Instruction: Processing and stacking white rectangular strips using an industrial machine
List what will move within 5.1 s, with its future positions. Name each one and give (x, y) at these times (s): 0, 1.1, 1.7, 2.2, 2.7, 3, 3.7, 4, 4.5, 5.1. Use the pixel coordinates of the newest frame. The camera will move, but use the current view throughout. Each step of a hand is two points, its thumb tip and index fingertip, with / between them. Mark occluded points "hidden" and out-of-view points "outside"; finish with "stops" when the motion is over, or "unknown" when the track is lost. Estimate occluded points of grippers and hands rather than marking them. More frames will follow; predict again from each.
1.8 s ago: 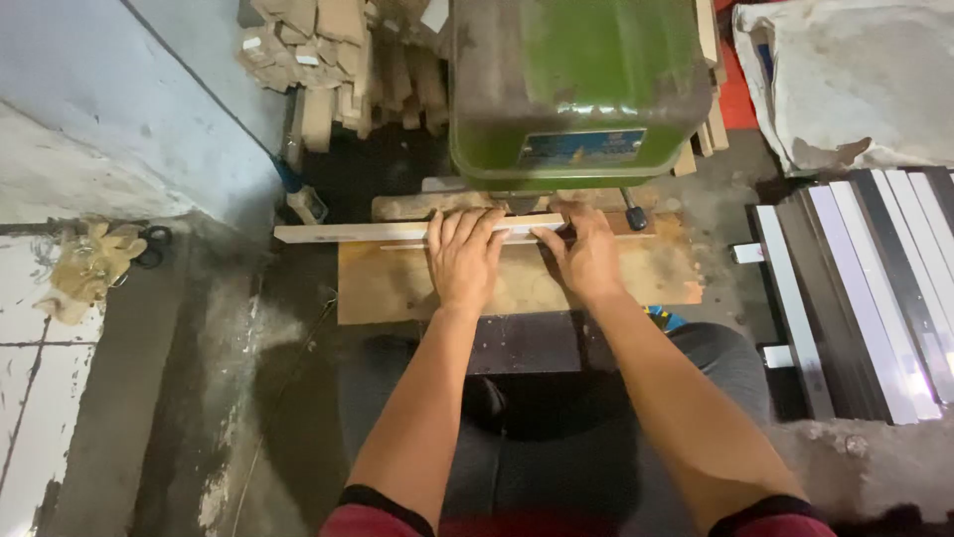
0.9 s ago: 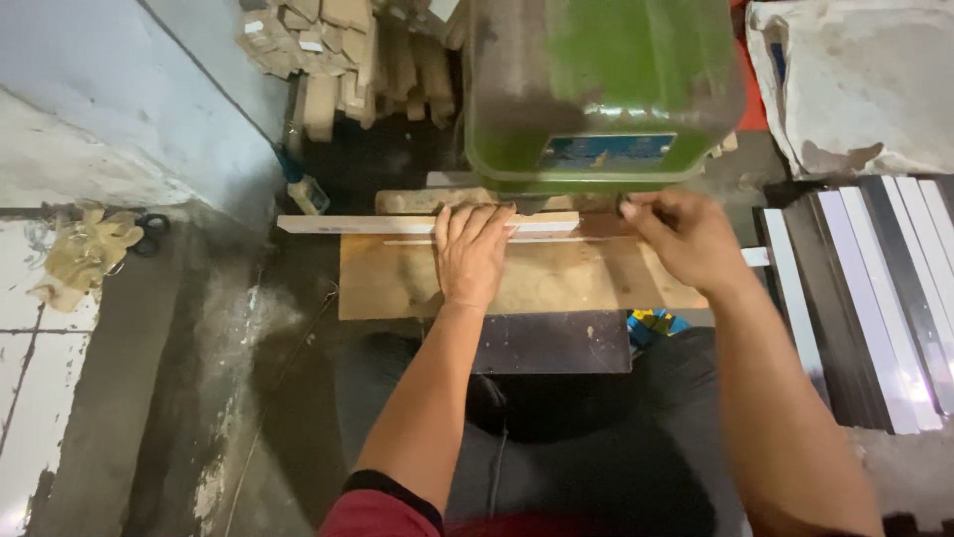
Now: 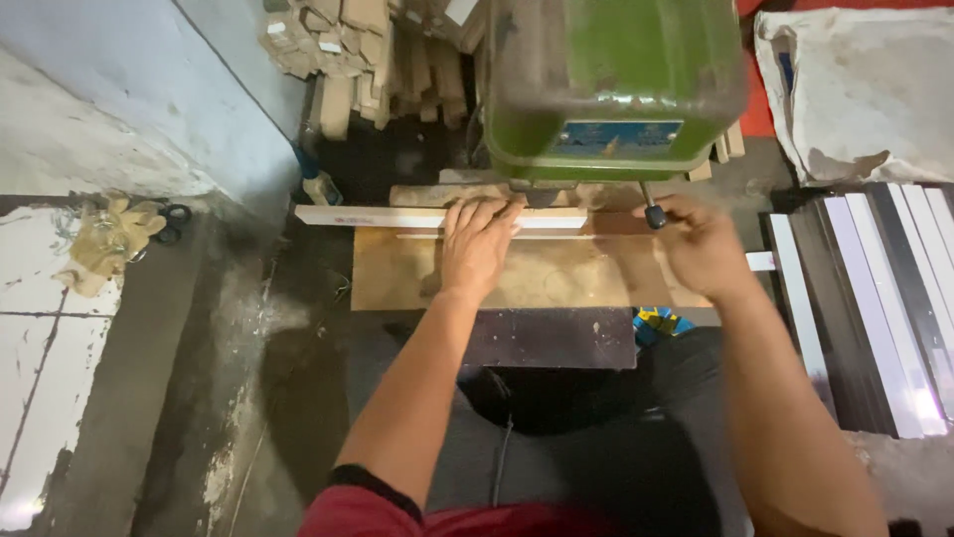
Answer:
white-faced wooden strip: (440, 218) outside hidden outside hidden hidden hidden hidden hidden hidden
white strip with red logo: (801, 306) (801, 306) (801, 306) (801, 306) (801, 306) (801, 306) (778, 301) (813, 292) (643, 298) (535, 219)
right hand: (662, 240)/(641, 224) outside outside outside outside (897, 440)/(917, 436) (767, 374)/(787, 382) (795, 358)/(797, 374) (767, 250)/(803, 248) (662, 221)/(675, 216)

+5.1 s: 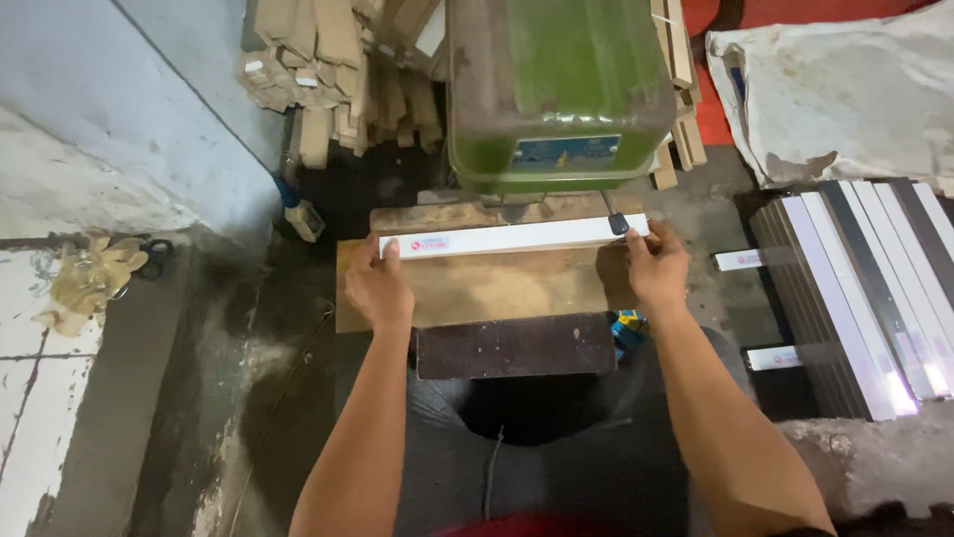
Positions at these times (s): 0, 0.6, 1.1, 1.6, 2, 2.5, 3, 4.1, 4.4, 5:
drill press feed handle with black knobs: (617, 221) (617, 221) (617, 221) (617, 221) (617, 221) (643, 211) (608, 222) (642, 200) (643, 198) (627, 221)
left hand: (394, 246)/(380, 244) (381, 243)/(376, 237) (378, 243)/(372, 237) (376, 247)/(363, 237) (495, 252)/(486, 229) stops
right hand: (634, 232)/(646, 226) (646, 236)/(645, 229) (646, 238)/(644, 230) (644, 237)/(643, 230) (663, 210)/(647, 215) (596, 182)/(591, 205) (631, 95)/(640, 57) (644, 219)/(642, 196) (645, 210)/(641, 192) (634, 95)/(639, 56)

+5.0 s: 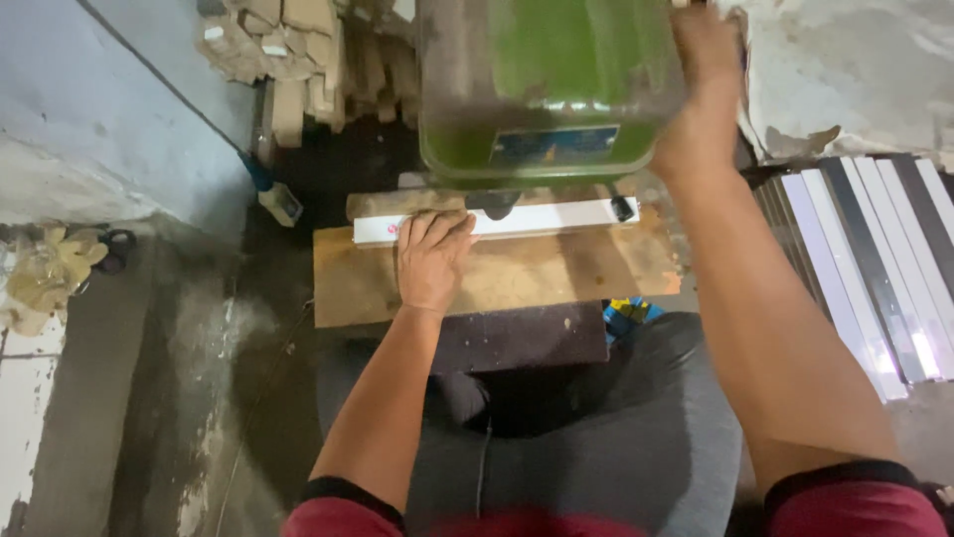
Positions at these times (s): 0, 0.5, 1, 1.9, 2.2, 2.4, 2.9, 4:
white strip with red logo: (496, 221) (497, 224) (499, 224) (557, 214) stops
drill press feed handle with black knobs: (622, 207) (612, 208) (612, 208) (612, 208) (612, 208) (612, 208) (648, 184) (642, 183)
left hand: (475, 235)/(474, 220) (477, 237)/(469, 217) (372, 239)/(356, 243) (420, 234)/(417, 232) (417, 230)/(413, 226) (452, 229)/(439, 209) (477, 236)/(479, 223) (476, 235)/(467, 216)
right hand: (632, 66)/(638, 21) (642, 211)/(635, 204) (642, 220)/(641, 217) (697, 217)/(698, 218) (711, 207)/(712, 203) (684, 196)/(676, 197) (589, 188)/(587, 203) (636, 215)/(645, 183)

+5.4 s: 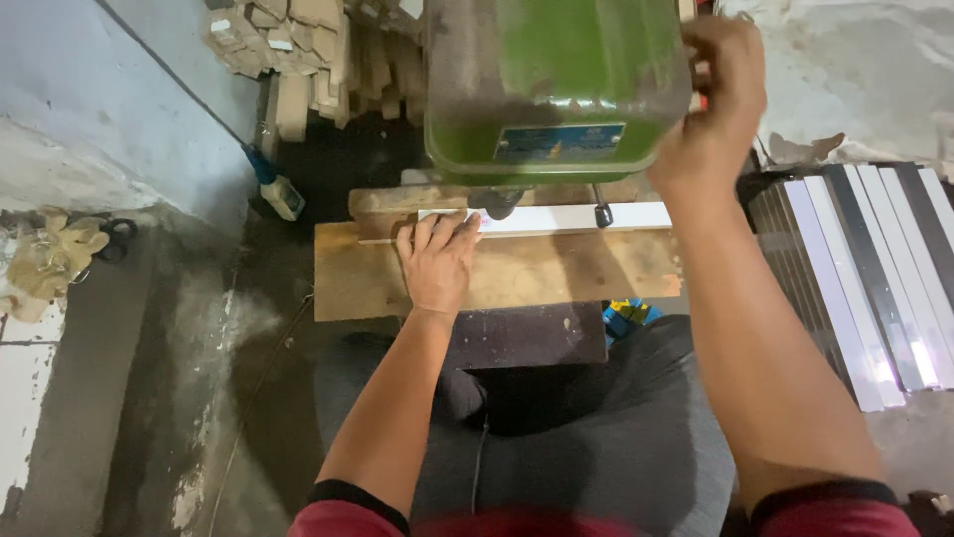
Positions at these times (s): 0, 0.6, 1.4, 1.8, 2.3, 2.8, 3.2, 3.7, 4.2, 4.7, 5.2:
white strip with red logo: (559, 218) (563, 220) (619, 217) (618, 218) (611, 214) (611, 212) (609, 213) (616, 226) (615, 241) (614, 237) (613, 222)
drill press feed handle with black knobs: (604, 213) (613, 212) (613, 212) (613, 212) (614, 209) (615, 208) (603, 212) (646, 185) (643, 184) (645, 183) (584, 203)
left hand: (471, 234)/(478, 220) (447, 228)/(441, 224) (478, 230)/(483, 223) (478, 224)/(480, 221) (481, 223)/(477, 222) (477, 223)/(473, 222) (477, 224)/(476, 222) (477, 223)/(473, 223) (479, 220)/(476, 221) (481, 221)/(477, 219) (479, 229)/(481, 236)
right hand: (671, 70)/(659, 59) (686, 198)/(678, 192) (756, 219)/(753, 218) (753, 218)/(754, 218) (627, 212)/(618, 207) (591, 174)/(588, 175) (637, 88)/(632, 50) (638, 212)/(652, 181) (635, 209)/(648, 182) (639, 202)/(650, 180) (672, 96)/(674, 86)

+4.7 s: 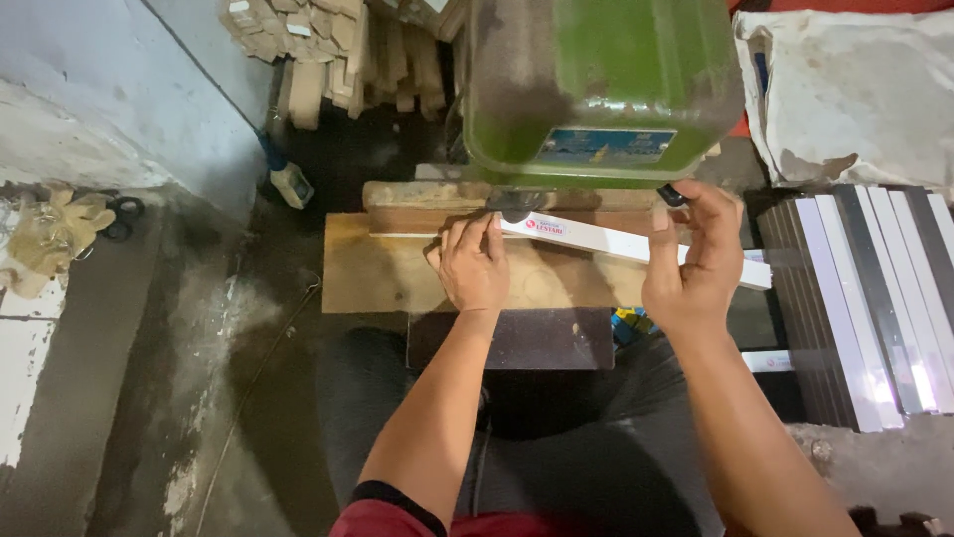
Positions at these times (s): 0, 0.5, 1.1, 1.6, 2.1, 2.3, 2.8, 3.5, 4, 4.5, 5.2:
white strip with red logo: (630, 246) (630, 231) (631, 228) (599, 228) (453, 221) (449, 218) stops
drill press feed handle with black knobs: (672, 194) (612, 211) (641, 219) (632, 215) (632, 215) (632, 215) (632, 215) (625, 210) (667, 203) (707, 173) (672, 194)
left hand: (496, 221)/(493, 219) (493, 229)/(494, 236) (498, 226)/(495, 232) (458, 234)/(459, 230) (306, 231)/(302, 229) (303, 227)/(297, 227) (414, 219)/(400, 209) (499, 233)/(501, 221) (498, 231)/(500, 223) (498, 233)/(498, 217) (498, 232)/(493, 213)
right hand: (667, 213)/(679, 191) (714, 108)/(717, 98) (681, 219)/(654, 227) (735, 240)/(738, 238) (591, 234)/(595, 234) (586, 232)/(592, 226) (589, 231)/(592, 227) (638, 213)/(629, 249) (663, 90)/(641, 93) (689, 196)/(699, 153) (670, 223)/(677, 189)

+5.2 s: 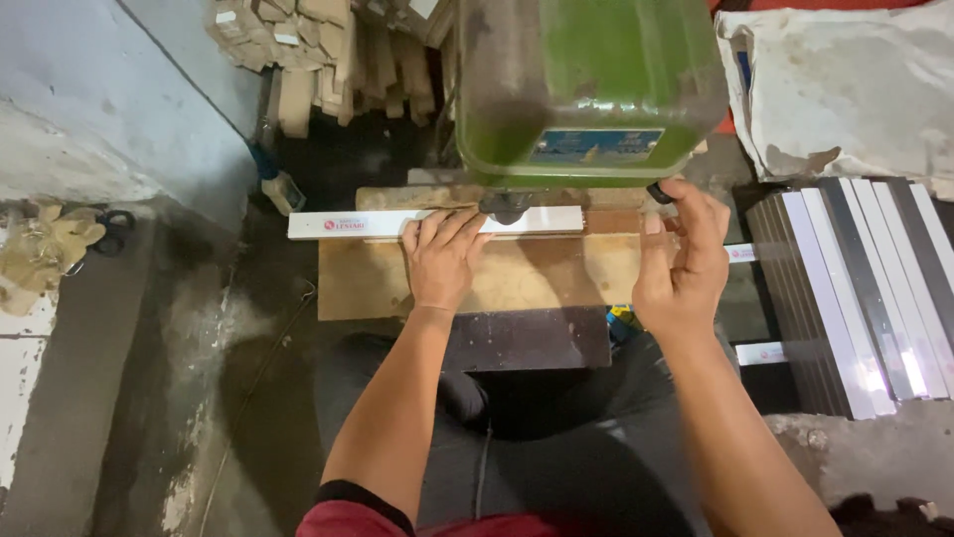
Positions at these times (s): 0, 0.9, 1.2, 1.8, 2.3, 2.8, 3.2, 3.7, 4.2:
white strip with red logo: (435, 222) (439, 222) (442, 222) (400, 228) (383, 225) stops
drill press feed handle with black knobs: (660, 191) (654, 198) (620, 210) (625, 216) (625, 216) (625, 216) (626, 217) (677, 162) (618, 209)
left hand: (491, 235)/(485, 216) (490, 235)/(487, 219) (489, 236)/(483, 216) (292, 228)/(238, 221) (288, 215)/(234, 213) (494, 236)/(492, 219) stops
right hand: (659, 220)/(666, 187) (699, 49)/(691, 50) (625, 198)/(612, 191) (542, 239)/(544, 236) (525, 234)/(526, 228) (549, 236)/(549, 240) (639, 209)/(623, 231) (614, 64)/(606, 51) (698, 125)/(706, 70)

